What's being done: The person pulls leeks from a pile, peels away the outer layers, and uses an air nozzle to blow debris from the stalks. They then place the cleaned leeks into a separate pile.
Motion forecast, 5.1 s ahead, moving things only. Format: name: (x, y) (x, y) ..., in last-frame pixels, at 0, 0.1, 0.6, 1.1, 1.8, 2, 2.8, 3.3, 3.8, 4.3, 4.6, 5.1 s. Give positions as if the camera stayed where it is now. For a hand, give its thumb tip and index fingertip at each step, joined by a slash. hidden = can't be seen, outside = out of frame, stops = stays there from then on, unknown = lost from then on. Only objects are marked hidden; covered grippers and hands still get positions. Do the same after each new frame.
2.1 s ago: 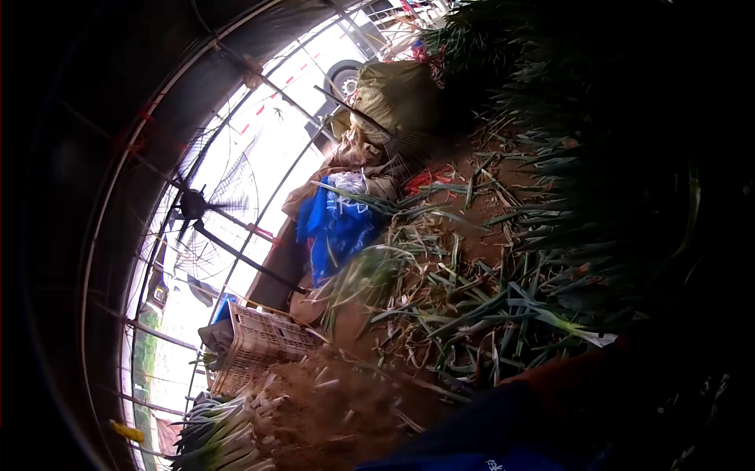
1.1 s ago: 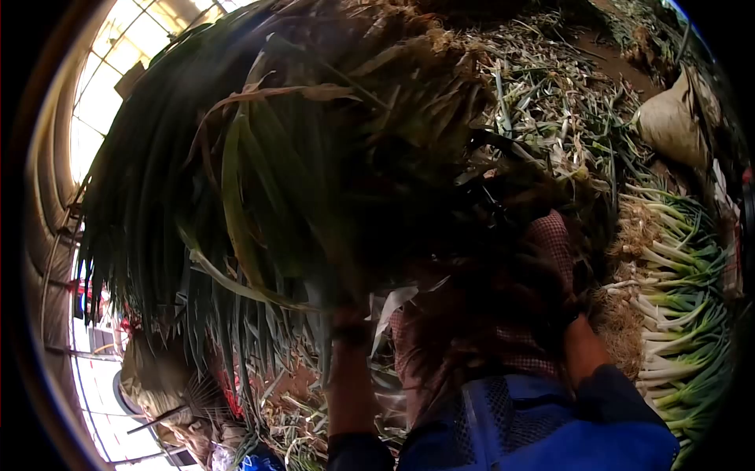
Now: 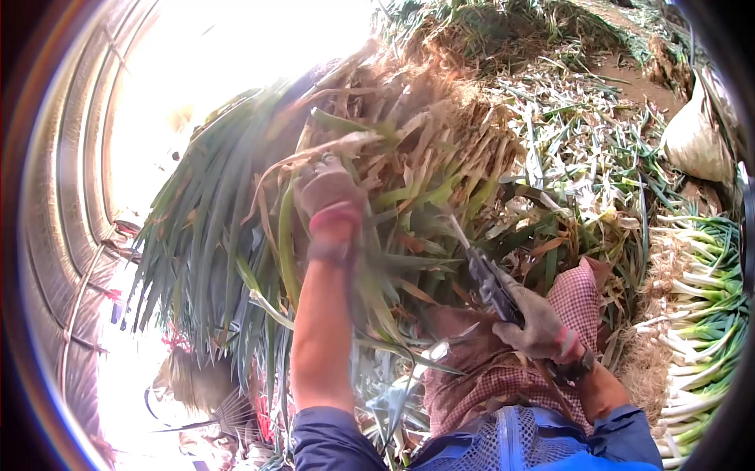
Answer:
black air nozzle gun: (486, 278) (484, 277) (451, 262) (423, 278) (395, 132) (413, 179) (410, 182) (442, 238) (470, 262) (446, 277) (419, 277) (366, 207)
leek: hidden hidden (370, 198) (369, 206) (370, 201) (372, 212) (378, 223) (403, 272) (473, 347) (466, 355) stops
leek: (289, 194) (289, 194) (289, 194) (289, 194) (289, 194) (289, 194) (289, 194) (289, 194) (289, 194) (324, 185) (335, 213) (339, 228)
left hand: (355, 172)/(326, 156) (345, 171)/(330, 160) (386, 237)/(356, 207) (382, 229)/(359, 206) (383, 229)/(362, 211) (385, 228)/(361, 212) (391, 241)/(370, 231) (412, 289)/(392, 276) (466, 359)/(460, 349) (331, 189)/(314, 180) (357, 224)/(328, 214) (361, 242)/(343, 232)
right hand: (497, 326)/(497, 274) (495, 324)/(496, 271) (464, 304)/(459, 240) (444, 309)/(435, 250) (404, 155)/(403, 118) (426, 210)/(415, 178) (420, 210)/(410, 178) (451, 277)/(452, 220) (475, 296)/(482, 246) (459, 318)/(453, 260) (442, 322)/(426, 261) (385, 236)/(375, 184)

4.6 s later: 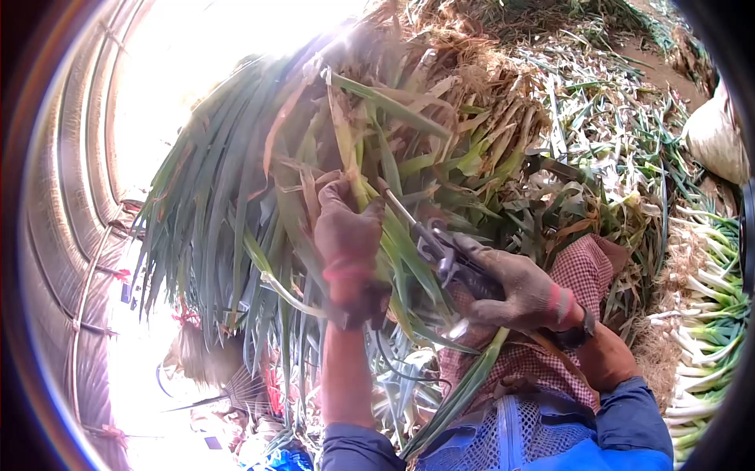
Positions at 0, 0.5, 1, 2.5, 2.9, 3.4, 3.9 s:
black air nozzle gun: (452, 258) (392, 175) (401, 188) (489, 230) (483, 258) (463, 251) (458, 231)
leek: (356, 183) (362, 199) (375, 219) (487, 333) (490, 343) stops
leek: hidden hidden hidden (351, 139) (355, 139) (394, 195) (410, 251)
left hand: (380, 194)/(346, 182) (384, 214)/(363, 203) (397, 238)/(380, 218) (484, 328)/(482, 302) (361, 158)/(336, 137) (407, 220)/(384, 198) (422, 270)/(399, 250)
right hand: (477, 309)/(460, 239) (414, 209)/(402, 149) (424, 224)/(415, 163) (490, 270)/(501, 210) (486, 302)/(496, 234) (475, 302)/(477, 229) (469, 277)/(474, 204)

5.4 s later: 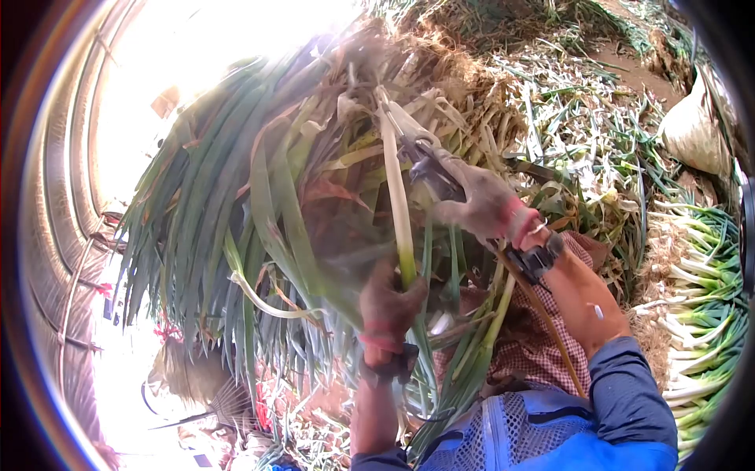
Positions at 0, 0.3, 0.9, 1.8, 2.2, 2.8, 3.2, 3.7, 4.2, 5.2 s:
black air nozzle gun: (432, 171) (454, 202) (485, 234) (469, 270) (462, 259) (470, 269) (433, 263) (441, 261) (424, 282) (414, 196)
leek: (407, 261) (417, 270) (458, 296) (484, 336) (484, 336) (484, 336) (484, 336) (484, 336) (484, 336) hidden
leek: hidden hidden hidden (303, 157) (314, 155) (348, 188) (335, 192) (331, 192) (346, 222) (349, 225)
left hand: (420, 276)/(409, 258) (428, 284)/(422, 268) (466, 315)/(461, 302) (298, 195)/(276, 177) (311, 210)/(290, 192) (362, 273)/(344, 255) (306, 239)/(298, 231) (336, 200)/(317, 190) (366, 222)/(340, 215) (366, 237)/(344, 227)
right hand: (439, 204)/(436, 148) (463, 243)/(456, 177) (497, 269)/(498, 209) (476, 312)/(481, 248) (476, 304)/(473, 238) (485, 307)/(475, 238) (448, 316)/(441, 244) (452, 311)/(444, 241) (439, 330)/(432, 257) (432, 230)/(422, 172)

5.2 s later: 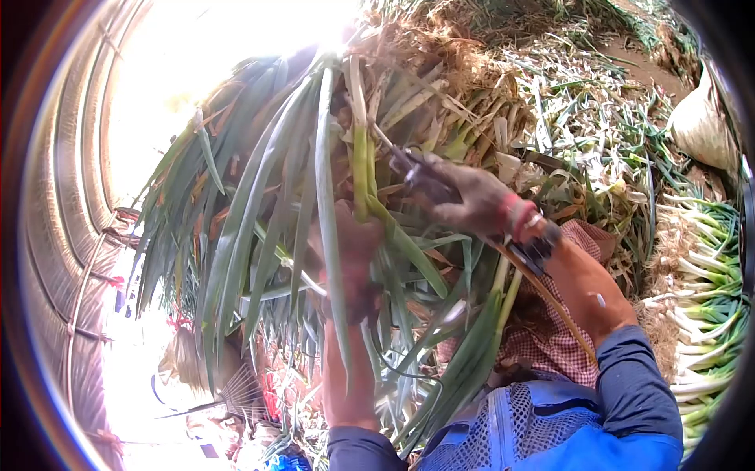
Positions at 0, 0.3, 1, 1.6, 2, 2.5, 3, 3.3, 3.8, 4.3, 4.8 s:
black air nozzle gun: (422, 177) (461, 275) (445, 297) (433, 277) (427, 239) (410, 147) (484, 227) (486, 235) (452, 225) (409, 125) (444, 167)
leek: (360, 194) (366, 208) (364, 215) (363, 212) (360, 205) (368, 216) (477, 294) (468, 268) stops
pair of leeks: hidden hidden hidden hidden hidden hidden (376, 178) (384, 179) (380, 186) (384, 187) (397, 197)
left hand: (377, 216)/(357, 207) (379, 221)/(355, 214) (368, 223)/(346, 208) (376, 227)/(347, 214) (370, 229)/(348, 218) (376, 238)/(362, 234) (468, 319)/(464, 306) (420, 199)/(407, 195) (384, 197)/(362, 186) (398, 200)/(372, 185) (410, 214)/(395, 201)
right hand: (440, 208)/(430, 155) (475, 307)/(457, 244) (460, 325)/(448, 257) (447, 315)/(444, 248) (437, 276)/(439, 214) (423, 182)/(423, 133) (495, 264)/(498, 209) (492, 268)/(491, 209) (464, 262)/(460, 196) (421, 155)/(423, 108) (456, 191)/(452, 142)

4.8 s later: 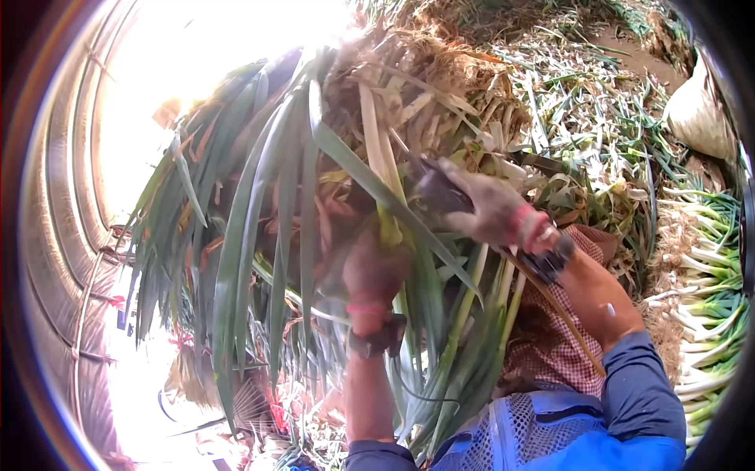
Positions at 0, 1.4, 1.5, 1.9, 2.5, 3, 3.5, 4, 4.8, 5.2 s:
black air nozzle gun: (439, 188) (520, 254) (518, 254) (495, 259) (437, 236) (413, 187) (413, 147) (385, 102) (516, 265) (524, 281)
pair of leeks: (389, 226) (512, 293) (512, 293) (512, 293) hidden hidden hidden hidden hidden hidden
long-leaved pair of leeks: (309, 73) (309, 73) (309, 73) (313, 116) (352, 181) (360, 192) (382, 203) (389, 206) (414, 219) (413, 206)
left hand: (405, 240)/(388, 225) (440, 245)/(434, 231) (339, 190)/(317, 168) (321, 249)/(315, 239) (389, 352)/(363, 328) (373, 231)/(340, 200) (397, 249)/(366, 216) (401, 250)/(376, 222) (411, 259)/(402, 219) (421, 230)/(415, 188)
right hand: (453, 216)/(446, 159) (526, 291)/(532, 236) (522, 295)/(529, 237) (508, 304)/(505, 237) (449, 272)/(445, 202) (425, 220)/(424, 158) (425, 179)/(422, 131) (393, 127)/(399, 90) (531, 313)/(520, 239) (536, 328)/(532, 263)

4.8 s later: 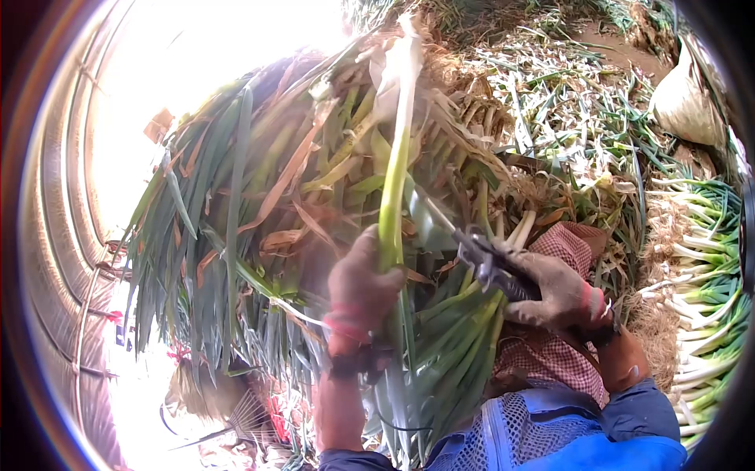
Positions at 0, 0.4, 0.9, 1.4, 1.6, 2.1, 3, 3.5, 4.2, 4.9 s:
black air nozzle gun: (492, 264) (503, 279) (503, 284) (527, 238) (511, 260) (529, 240) (460, 246) (452, 281) (435, 172) (491, 284)
long-leaved pair of leeks: (390, 224) (388, 212) (378, 195) (428, 229) (432, 232) (441, 243) (463, 314) stops
leek with dry leaves: hidden hidden hidden hidden hidden hidden hidden (370, 237) (383, 233) (411, 207)
left hand: (390, 263)/(380, 225) (396, 234)/(389, 194) (394, 207)/(387, 167) (433, 252)/(428, 217) (437, 254)/(430, 223) (448, 263)/(438, 232) (297, 237)/(278, 226) (375, 263)/(366, 260) (378, 253)/(366, 243) (396, 193)/(402, 204)
right hand: (509, 310)/(496, 238) (517, 324)/(511, 261) (516, 325)/(512, 262) (524, 279)/(536, 217) (515, 294)/(519, 237) (527, 282)/(538, 223) (464, 290)/(464, 225) (461, 325)/(458, 263) (436, 201)/(439, 162) (496, 318)/(492, 260)

